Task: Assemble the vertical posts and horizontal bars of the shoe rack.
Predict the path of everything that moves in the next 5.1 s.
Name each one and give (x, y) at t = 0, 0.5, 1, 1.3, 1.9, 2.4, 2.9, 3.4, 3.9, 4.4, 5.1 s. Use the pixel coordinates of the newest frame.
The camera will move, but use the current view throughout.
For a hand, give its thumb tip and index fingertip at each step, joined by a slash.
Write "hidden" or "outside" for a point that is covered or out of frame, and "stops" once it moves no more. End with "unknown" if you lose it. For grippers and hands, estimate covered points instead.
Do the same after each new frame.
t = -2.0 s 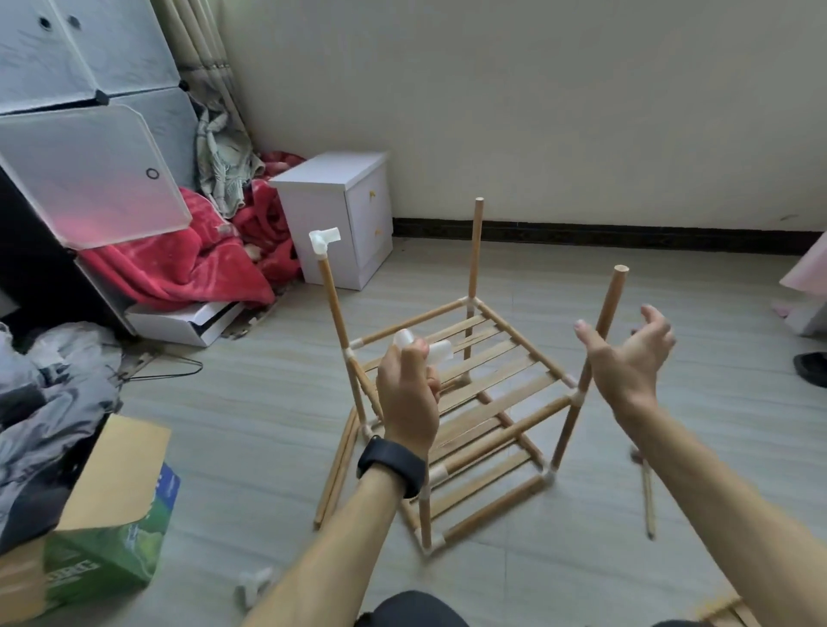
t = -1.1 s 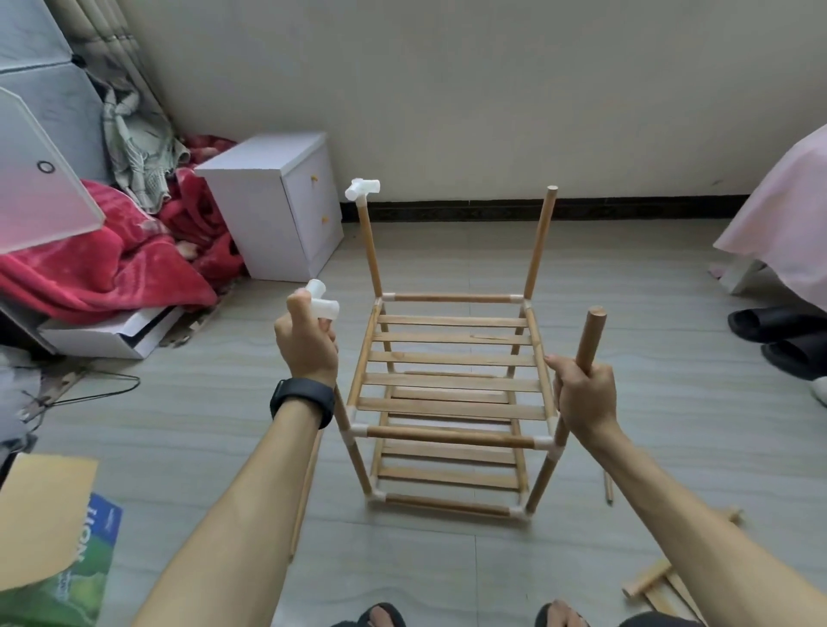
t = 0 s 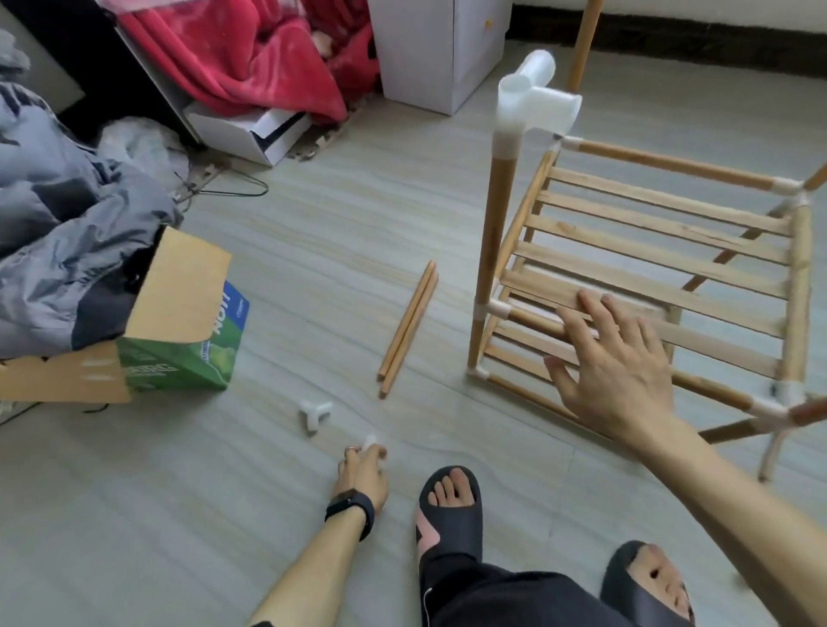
wooden shoe rack frame: (653, 278) (653, 278) (653, 278) (653, 278) (653, 278) (653, 278) (653, 278) (653, 278) (674, 347) (644, 333) (631, 346)
white plastic corner connector: (370, 443) (505, 413) outside hidden outside outside outside outside outside outside outside
left hand: (376, 470)/(384, 452) (517, 426)/(501, 378) outside outside outside outside outside outside outside outside outside
right hand: (550, 357)/(569, 310) (546, 350)/(553, 330) outside outside outside outside outside outside outside (822, 375)/(824, 362) (780, 357)/(771, 351)

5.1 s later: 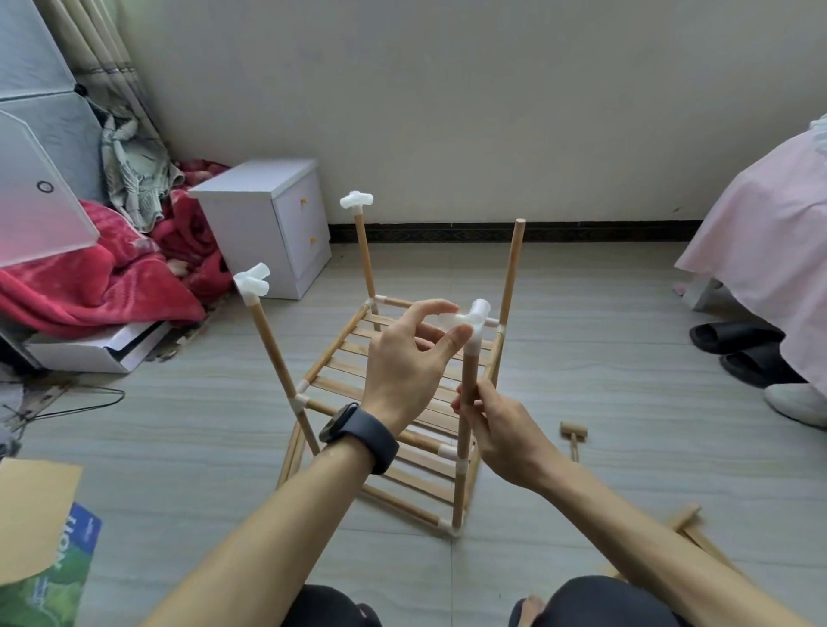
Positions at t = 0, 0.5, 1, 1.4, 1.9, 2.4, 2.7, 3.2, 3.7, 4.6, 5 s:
wooden shoe rack frame: (420, 427) (397, 384) (458, 384) (458, 376) (451, 376) (458, 392) stops
white plastic corner connector: (473, 321) (474, 324) (365, 319) (351, 297) (366, 299) (343, 306) stops
white plastic corner connector: hidden (192, 615) (192, 615) (192, 615) (192, 615) (192, 615) (183, 608) (306, 562) (377, 406) (529, 309) (582, 301)
left hand: (469, 322)/(454, 301) (397, 428)/(356, 415) (370, 377)/(378, 384) (339, 270)/(362, 314) (363, 281)/(369, 320) (255, 533)/(238, 541) outside/(196, 594) (328, 559)/(314, 557) (368, 414)/(374, 390) (530, 304)/(542, 319) (559, 327)/(556, 310)
right hand: (460, 404)/(455, 402) (481, 426)/(461, 387) (419, 440)/(415, 435) (438, 444)/(459, 424) (439, 429)/(449, 417) (378, 448)/(385, 400) (378, 450)/(384, 408) (381, 461)/(383, 415) (453, 444)/(467, 426) (539, 310)/(529, 290) (594, 278)/(584, 303)

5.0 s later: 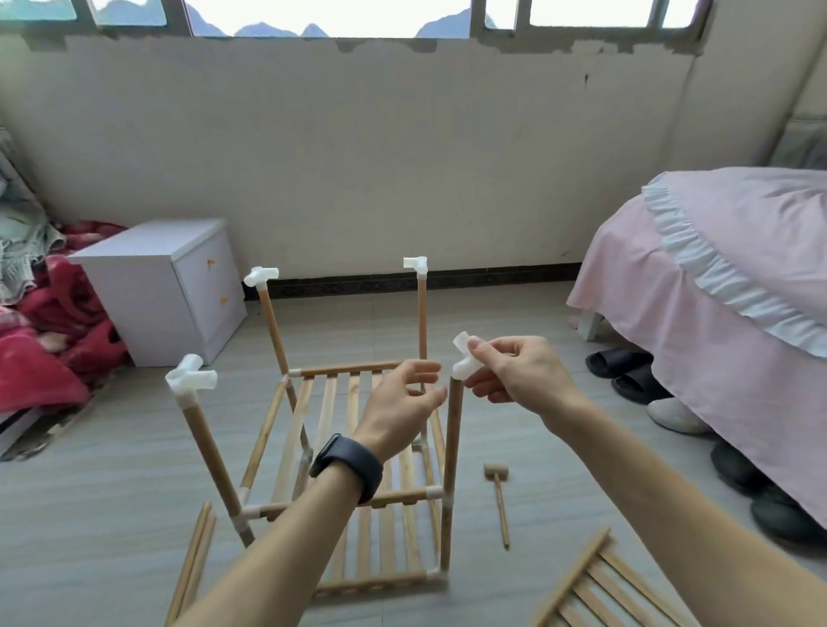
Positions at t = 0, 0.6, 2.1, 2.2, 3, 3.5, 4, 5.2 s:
wooden shoe rack frame: (385, 465) (385, 465) (354, 456) (354, 456) (345, 462) (355, 444) (355, 444) (344, 448)
white plastic corner connector: (189, 379) (189, 379) (189, 379) (196, 378) (200, 386) (208, 379) (208, 379) (227, 383)
white plastic corner connector: (465, 357) (450, 342) (457, 356) (456, 357) (462, 356) (481, 354) hidden hidden
round wooden rod: (199, 562) (199, 562) (199, 562) (199, 562) (199, 562) (199, 562) (169, 577) (190, 593)
left hand: (448, 383)/(445, 366) (451, 345)/(450, 360) (201, 349)/(182, 338) (183, 360)/(186, 362) (175, 371)/(213, 394) (185, 611)/(172, 600) outside outside
right hand: (470, 336)/(467, 359) (451, 328)/(452, 353) (440, 354)/(442, 386) (436, 355)/(440, 391) (447, 350)/(443, 386) (320, 526)/(328, 494) (260, 514)/(272, 479) (273, 536)/(278, 511)

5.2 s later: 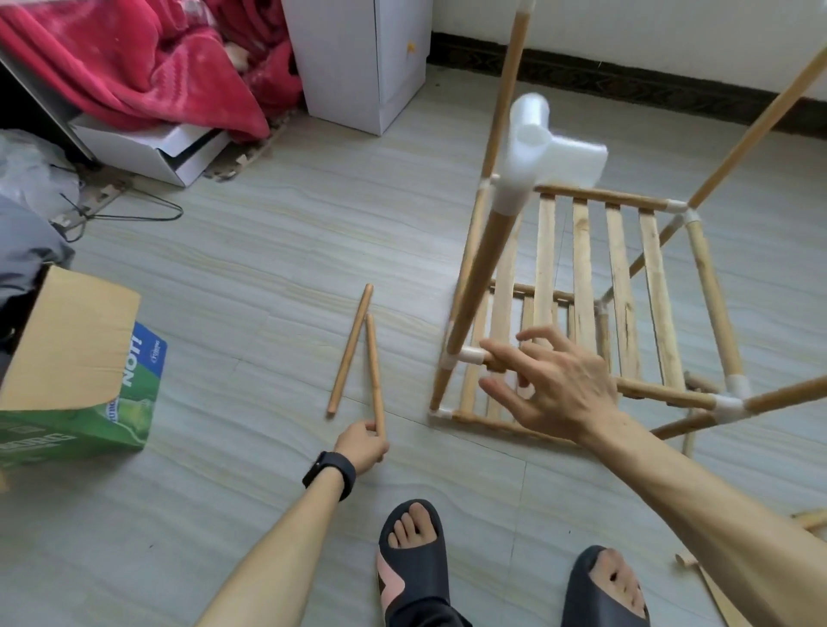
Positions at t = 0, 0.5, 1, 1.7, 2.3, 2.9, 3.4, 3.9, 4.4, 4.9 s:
wooden shoe rack frame: (584, 304) (609, 298) (631, 284) (794, 341) (745, 323) (738, 337) (729, 344) (711, 343) (704, 332) (792, 318)
white plastic corner connector: (543, 153) (761, 240) outside outside stops
round wooden rod: (375, 375) (411, 291) (657, 386) outside hidden outside outside outside outside outside
left hand: (384, 442)/(376, 429) (418, 384)/(408, 358) (449, 415)/(466, 393) (564, 323)/(589, 336) (634, 74)/(618, 144) (639, 127)/(644, 161) (642, 127)/(640, 166) (648, 133)/(654, 175) (646, 125)/(625, 121) outside
right hand: (487, 374)/(487, 344) (550, 397)/(570, 399) (719, 372)/(717, 369) outside/(766, 394) outside outside outside outside outside outside

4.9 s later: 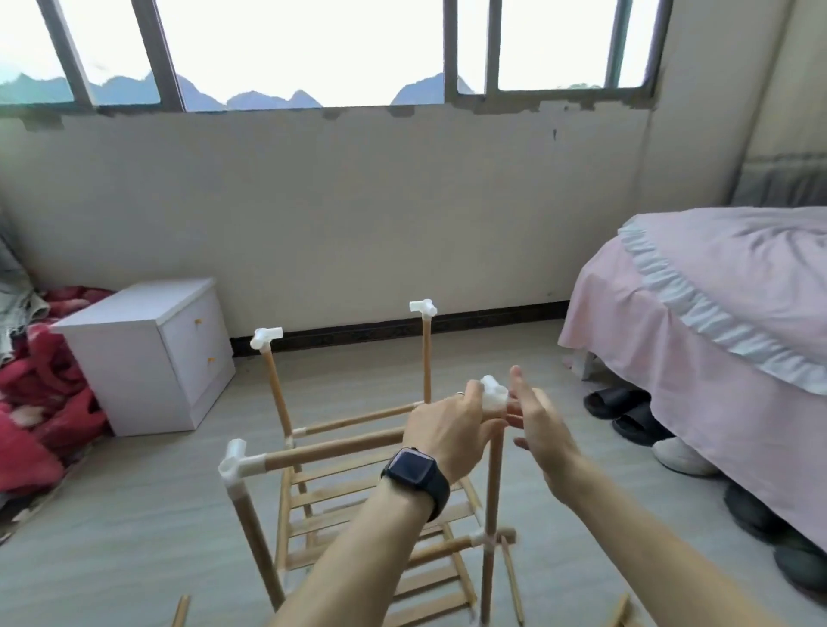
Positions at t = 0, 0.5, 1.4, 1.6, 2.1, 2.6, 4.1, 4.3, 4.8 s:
wooden shoe rack frame: (368, 498) (413, 524) (398, 522) (382, 514) (364, 509) (371, 543) (346, 550) (364, 540) (363, 527)
white plastic corner connector: (492, 396) (498, 401) (485, 405) (486, 401) (472, 403) (479, 362) (312, 335) (318, 331) (256, 340)
white plastic corner connector: (424, 308) (424, 308) (424, 308) (424, 308) (424, 312) (352, 316) (152, 434) (177, 440) (226, 479)
round wooden rod: (372, 441) (352, 439) (353, 435) (373, 426) (369, 428) (420, 419) (406, 337) (405, 334) (344, 325)
left hand: (504, 413)/(480, 386) (487, 407)/(476, 389) (435, 411)/(432, 388) (265, 400)/(260, 384) (225, 426)/(242, 420) (305, 468)/(323, 492) (178, 402)/(141, 380) (167, 419)/(190, 416) (214, 463)/(223, 481)
right hand: (513, 366)/(493, 394) (502, 381)/(494, 422) (485, 389)/(468, 421) (479, 383)/(469, 403) (455, 396)/(448, 403) (403, 388)/(479, 379) (385, 499)/(392, 494) (419, 477)/(417, 494) (482, 404)/(473, 436)

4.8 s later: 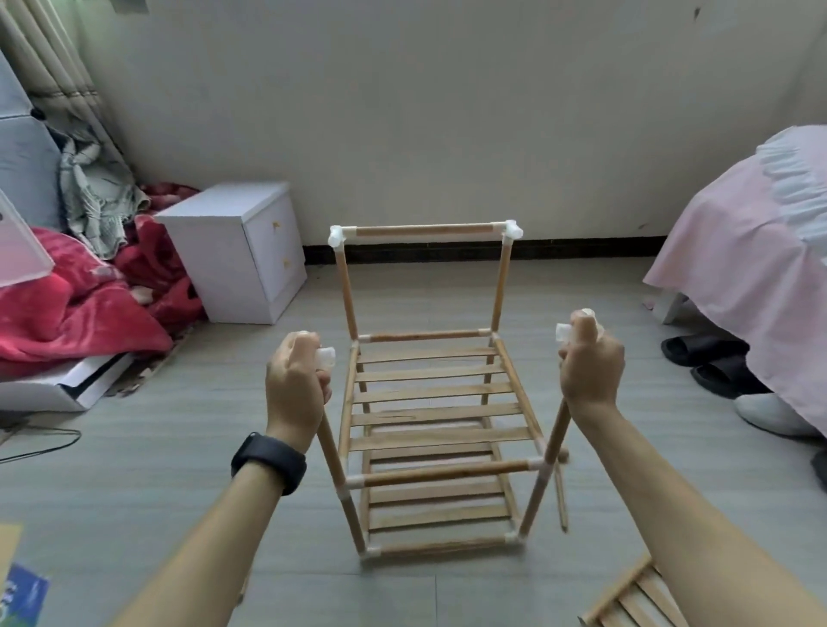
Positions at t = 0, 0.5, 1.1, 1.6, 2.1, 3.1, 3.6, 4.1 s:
white plastic corner connector: (319, 356) (325, 335) (319, 333) (319, 333) (319, 333) (319, 333) (317, 336) (315, 339)
round wooden rod: (243, 591) (243, 591) (243, 591) (244, 485) (189, 425) (494, 297) (469, 310) (449, 328)
left hand: (310, 338)/(318, 355) (320, 311)/(334, 331) (259, 554)/(234, 541) (247, 578)/(235, 583) (256, 476)/(258, 482) (320, 264)/(307, 254) (311, 314)/(321, 327) (308, 317)/(318, 329)
right hand: (577, 317)/(560, 348) (575, 310)/(567, 343) (361, 496)/(378, 427) (342, 483)/(347, 435) (356, 455)/(360, 413) (440, 315)/(430, 338) (424, 309)/(408, 318) (407, 325)/(389, 329)

